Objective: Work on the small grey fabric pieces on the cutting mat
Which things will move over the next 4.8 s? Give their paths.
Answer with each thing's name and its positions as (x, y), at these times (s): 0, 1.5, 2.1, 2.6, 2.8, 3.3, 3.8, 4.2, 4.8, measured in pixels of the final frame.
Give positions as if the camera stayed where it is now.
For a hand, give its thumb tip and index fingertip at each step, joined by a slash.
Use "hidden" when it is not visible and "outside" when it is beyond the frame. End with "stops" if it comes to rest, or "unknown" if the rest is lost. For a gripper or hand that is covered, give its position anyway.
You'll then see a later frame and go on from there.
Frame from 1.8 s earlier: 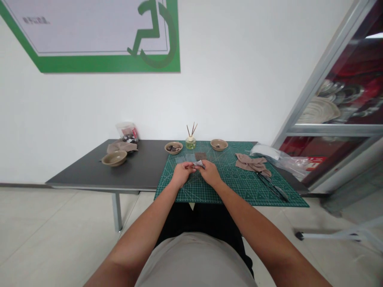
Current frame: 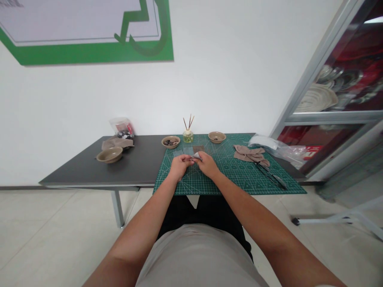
small grey sandpaper-like piece: (197, 155) (205, 152) hidden hidden hidden hidden hidden hidden hidden
right hand: (194, 158)/(196, 160) (204, 150)/(204, 152) (194, 158)/(190, 153) (194, 159)/(189, 152) (194, 160)/(188, 152) (194, 159)/(189, 152) (194, 159)/(191, 151) (194, 160)/(191, 152) (197, 156)/(194, 149)

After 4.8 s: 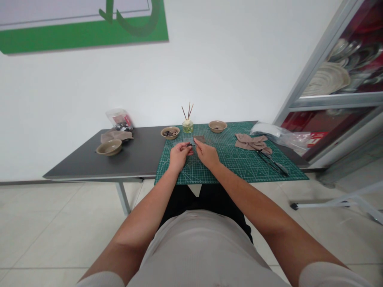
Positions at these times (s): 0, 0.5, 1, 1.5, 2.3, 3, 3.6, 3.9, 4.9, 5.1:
small grey sandpaper-like piece: hidden hidden hidden (196, 147) (196, 155) stops
small dark stone: (189, 144) (188, 147) (188, 147) (189, 145) (196, 147) (202, 153) stops
left hand: (192, 147)/(191, 144) (192, 147)/(191, 147) (192, 148)/(190, 148) (191, 145)/(187, 144) (191, 146)/(191, 149) (196, 158)/(198, 154) stops
right hand: (197, 147)/(194, 139) (195, 150)/(189, 143) (194, 151)/(190, 143) (198, 146)/(196, 140) (197, 150)/(197, 146) (198, 156)/(197, 155) (198, 157)/(198, 157) stops

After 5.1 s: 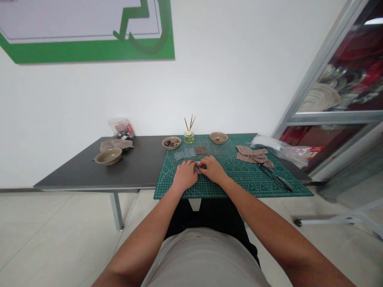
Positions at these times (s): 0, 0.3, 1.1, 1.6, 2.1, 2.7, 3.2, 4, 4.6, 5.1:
right hand: (199, 168)/(200, 169) (199, 167)/(200, 169) (199, 167)/(201, 169) (198, 168)/(200, 170) (200, 166)/(201, 168) (198, 167)/(200, 168) (198, 168)/(199, 170) (199, 167)/(198, 166) (199, 166)/(198, 161) (199, 167)/(198, 158)

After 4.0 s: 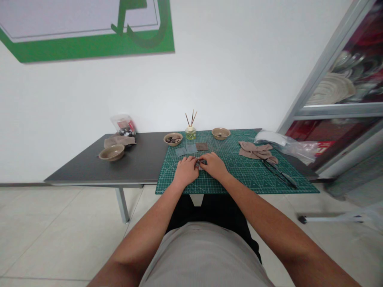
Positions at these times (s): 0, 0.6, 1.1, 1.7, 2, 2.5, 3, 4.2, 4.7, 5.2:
small grey sandpaper-like piece: (199, 164) (199, 163) (199, 164) (202, 161) (207, 155) (200, 163) (198, 162) (205, 159) (204, 160) (222, 142)
small dark stone: (203, 161) (202, 159) (197, 159) (190, 155) (193, 157) (193, 161) (194, 162) (196, 160) (197, 163) (194, 160)
left hand: (197, 165)/(199, 160) (198, 164)/(199, 158) (197, 162)/(197, 159) (193, 158)/(191, 154) (195, 160)/(191, 158) (197, 165)/(196, 161) (197, 166)/(195, 161) (198, 164)/(197, 162) (200, 167)/(196, 166) (195, 164)/(198, 159)
right hand: (201, 163)/(200, 162) (201, 162)/(200, 157) (200, 163)/(200, 154) (200, 164)/(202, 150) (204, 158)/(205, 153) (202, 164)/(195, 161) (202, 164)/(196, 164) (201, 160)/(202, 157) (200, 163)/(200, 161) unknown

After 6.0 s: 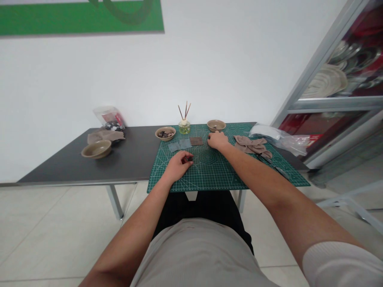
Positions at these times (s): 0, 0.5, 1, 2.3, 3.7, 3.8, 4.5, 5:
brown square sandpaper-like piece: (196, 141) (196, 141) (196, 141) (201, 141) (188, 151) stops
left hand: (191, 163)/(193, 157) (192, 163)/(193, 158) (192, 163)/(193, 159) (191, 161)/(191, 156) (189, 157)/(189, 157) stops
right hand: (208, 139)/(208, 138) (211, 139)/(212, 138) (208, 138)/(212, 136) (205, 136)/(203, 138) (192, 157)/(186, 151) stops

